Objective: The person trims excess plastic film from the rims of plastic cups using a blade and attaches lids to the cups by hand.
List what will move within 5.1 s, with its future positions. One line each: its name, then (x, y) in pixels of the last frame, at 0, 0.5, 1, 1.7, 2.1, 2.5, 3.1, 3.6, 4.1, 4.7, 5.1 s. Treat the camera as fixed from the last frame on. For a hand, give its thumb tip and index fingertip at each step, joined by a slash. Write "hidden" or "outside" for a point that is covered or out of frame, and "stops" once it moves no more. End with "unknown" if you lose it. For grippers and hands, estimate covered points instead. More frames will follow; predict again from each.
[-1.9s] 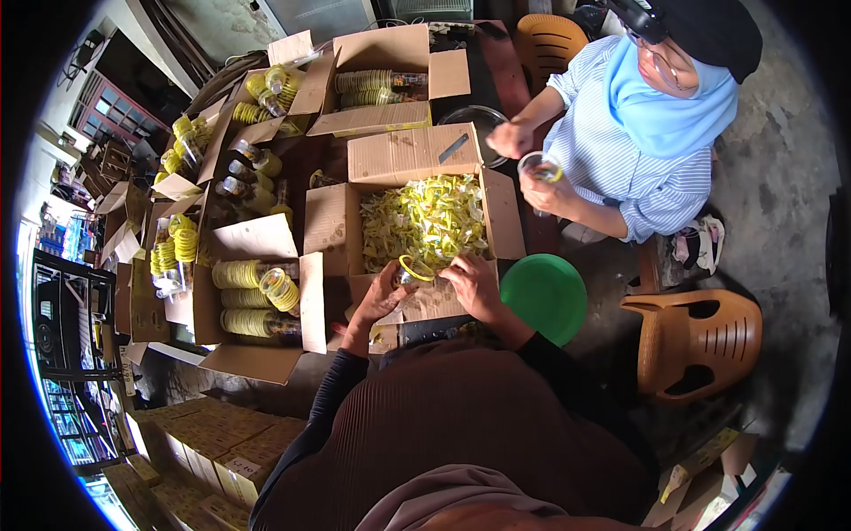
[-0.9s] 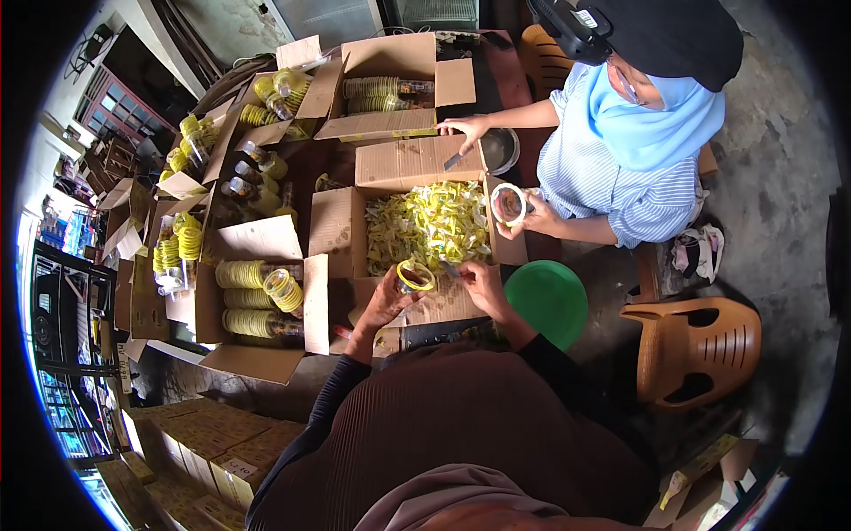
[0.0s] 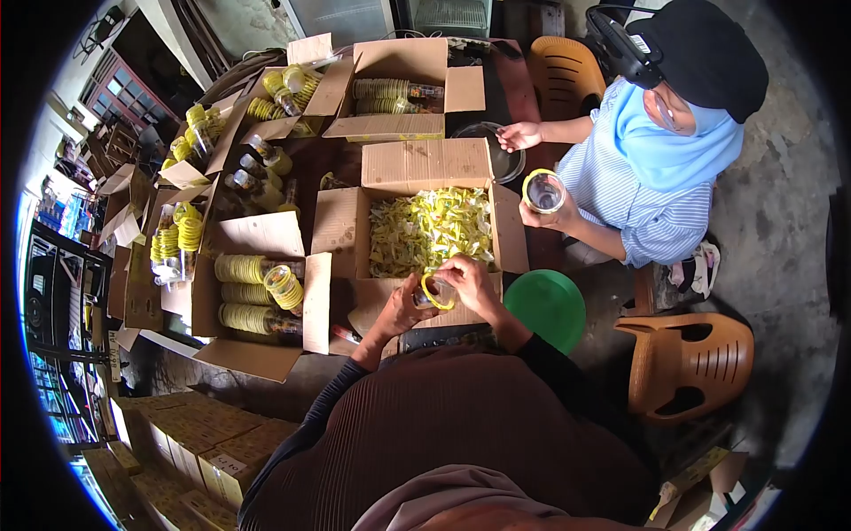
clear plastic cup with yellow rim: (435, 292) (416, 285) (429, 295) (436, 317) (429, 311) (404, 300) (405, 302) (401, 279) (398, 283) (419, 290) (407, 281)
flat metal blade: (455, 282) (456, 285) (456, 285) (456, 285) (456, 285) (456, 285) (451, 283) (457, 268) (433, 287) (443, 282) (440, 277)
left hand: (441, 313)/(426, 282) (428, 302)/(408, 272) (438, 318)/(422, 281) (436, 337)/(434, 304) (438, 323)/(422, 294) (420, 317)/(394, 279) (418, 313)/(399, 278) (416, 296)/(389, 267) (418, 292)/(380, 264) (436, 297)/(400, 275) (430, 292)/(392, 268)
right hand: (439, 271)/(442, 268) (451, 246)/(458, 237) (431, 284)/(438, 275) (433, 301)/(435, 298) (446, 262)/(445, 264) (463, 253)/(470, 254) (457, 287)/(461, 275) (462, 274)/(466, 269) (443, 294)/(444, 285) (444, 287)/(444, 278) (449, 291)/(448, 282)

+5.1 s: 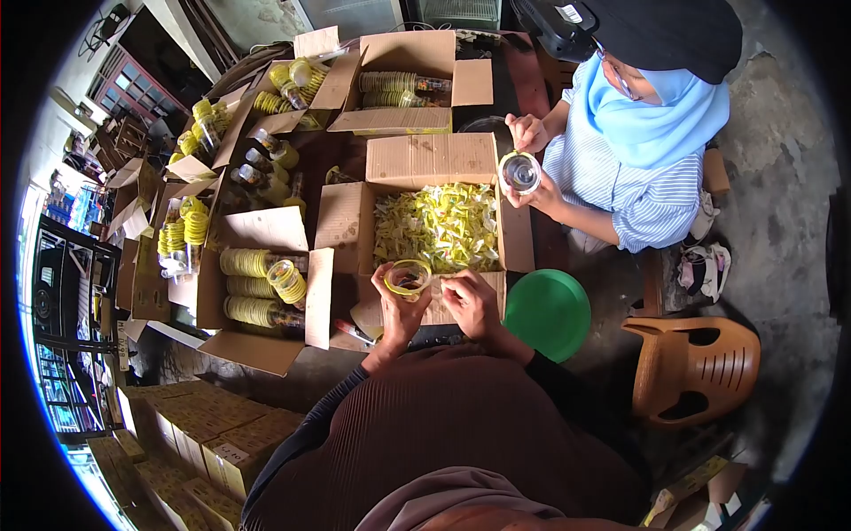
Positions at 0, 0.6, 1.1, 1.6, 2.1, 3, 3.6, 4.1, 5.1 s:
left hand: (429, 289)/(392, 264) (435, 297)/(403, 266) (435, 294)/(405, 263) (429, 295)/(408, 249) (423, 291)/(414, 247) (421, 304)/(414, 269) (413, 303)/(423, 278) (411, 300)/(423, 279) (413, 294)/(392, 258)

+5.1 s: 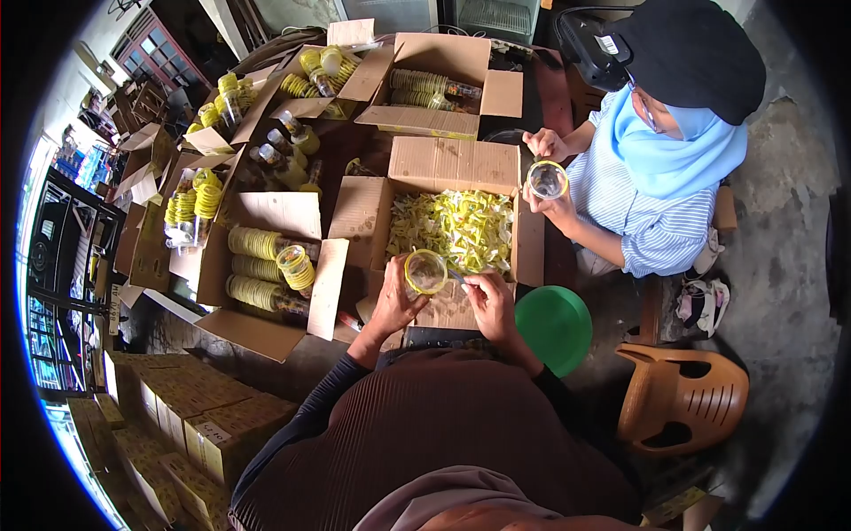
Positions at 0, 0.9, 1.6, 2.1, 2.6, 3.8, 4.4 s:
left hand: (427, 295)/(410, 257) (422, 287)/(409, 254) (428, 294)/(415, 263) (430, 300)/(428, 272) (429, 292)/(415, 259) (431, 291)/(414, 258) (431, 287)/(403, 263)
right hand: (466, 289)/(468, 280) (454, 304)/(448, 290) (454, 300)/(451, 289) (458, 281)/(452, 273) (462, 279)/(463, 273) (457, 289)/(456, 281) (460, 293)/(460, 285)

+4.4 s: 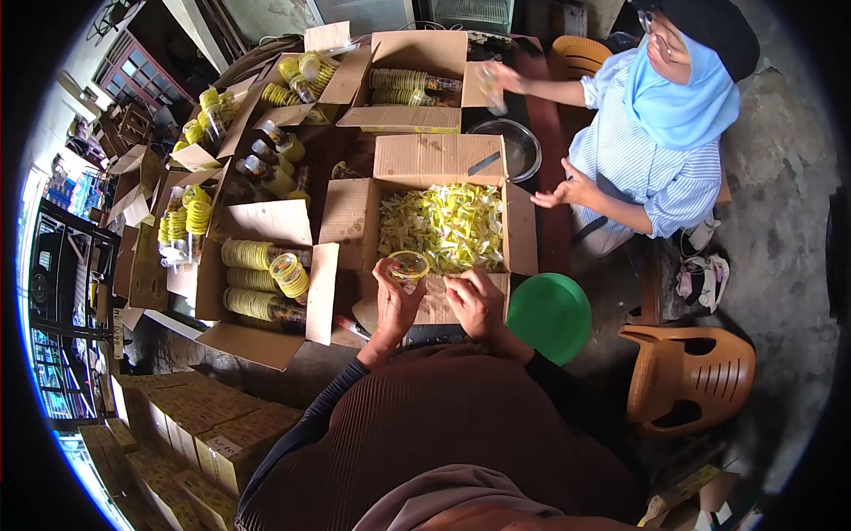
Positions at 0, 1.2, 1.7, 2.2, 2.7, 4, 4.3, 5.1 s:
clear plastic cup with yellow rim: (407, 267) (415, 277) (413, 274) (415, 274) (400, 273) (412, 277) (394, 284) (436, 278)
flat metal blade: (439, 275) hidden hidden hidden (449, 277) hidden (447, 279) (457, 280)
left hand: (423, 283)/(393, 261) (410, 292)/(411, 263) (411, 289)/(403, 257) (408, 286)/(409, 258) (410, 292)/(394, 252) (424, 294)/(401, 254) (401, 278)/(384, 257) (451, 300)/(432, 253)
right hand: (451, 288)/(450, 279) (446, 297)/(439, 285) (452, 287)/(446, 280) (455, 290)/(447, 280) (460, 284)/(457, 276) (428, 293)/(430, 294) (441, 273)/(446, 272) (445, 308)/(447, 276)

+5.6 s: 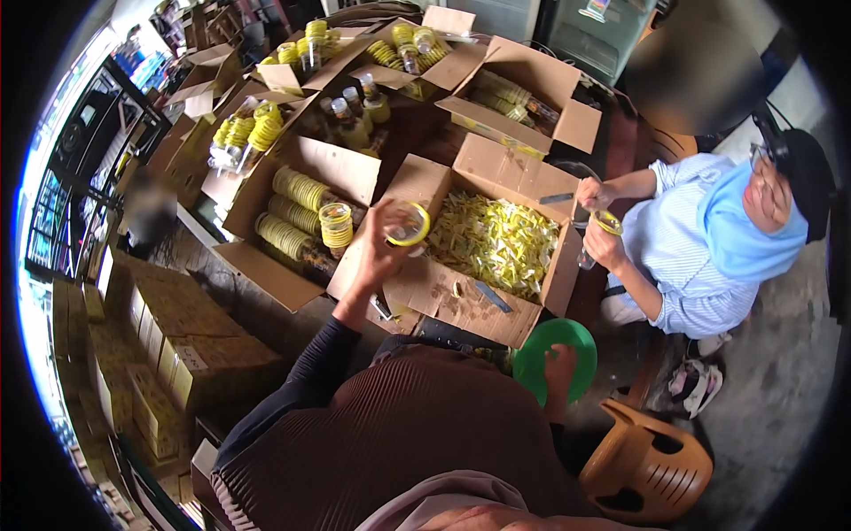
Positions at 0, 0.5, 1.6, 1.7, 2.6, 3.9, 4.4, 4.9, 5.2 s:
clear plastic cup with yellow rim: (406, 226) (313, 186) (339, 213) stops
left hand: (423, 245)/(396, 200) (331, 195)/(303, 172) (349, 212)/(332, 201) (348, 211)/(332, 200) (357, 235)/(347, 214) (345, 199)/(337, 181) (368, 141)/(367, 128) (378, 166)/(374, 142) (369, 175)/(374, 146)
right hand: (545, 352)/(551, 348) (548, 353)/(553, 351) (548, 361)/(553, 353) (548, 361)/(552, 356) (546, 363)/(551, 360) (544, 358)/(552, 349) (551, 357)/(558, 353) (533, 381)/(542, 378) (531, 386)/(540, 381)

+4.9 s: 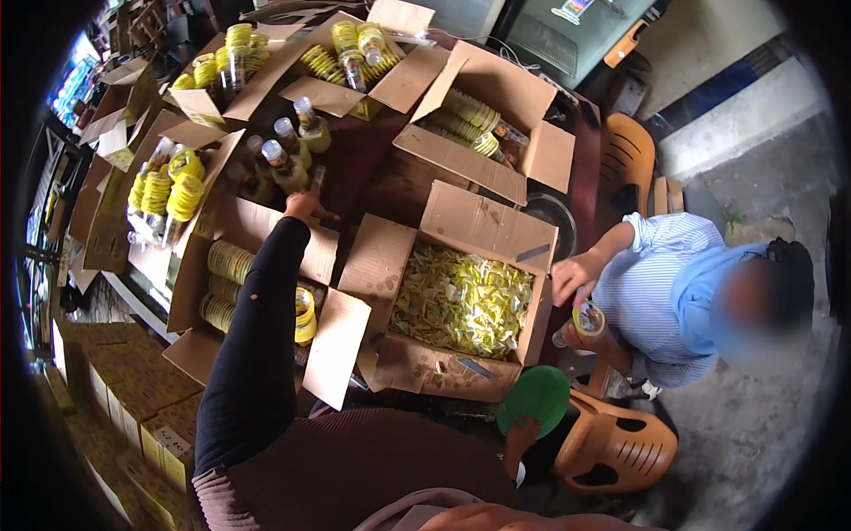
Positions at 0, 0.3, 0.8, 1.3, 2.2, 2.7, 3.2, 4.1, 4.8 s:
flat metal blade: (475, 368) (475, 368) (475, 368) (475, 368) (475, 368) (475, 368) (475, 368) (471, 364) (485, 351)
stack of nested yellow-rimmed cups: (315, 189) (312, 188) (338, 166) (397, 170) (470, 304) (379, 162) (386, 184) (419, 218) (419, 218)
clear plastic cup with yellow rim: hidden hidden hidden hidden (527, 337) (517, 353) (512, 362) (416, 339) (442, 376)
left hand: (325, 217)/(316, 184) (313, 219)/(315, 181) (349, 192)/(320, 141) (403, 211)/(392, 147) (438, 309)/(442, 270) (391, 177)/(372, 155) (389, 206)/(368, 183) (433, 352)/(422, 324) (441, 391)/(434, 363)
right hand: (514, 421)/(522, 417) (513, 426)/(520, 420) (511, 428)/(517, 422) (518, 393)/(531, 382) (525, 340)/(547, 330) (523, 367)/(546, 357) (513, 375)/(535, 365) (480, 368)/(491, 355) (495, 364)/(497, 361)

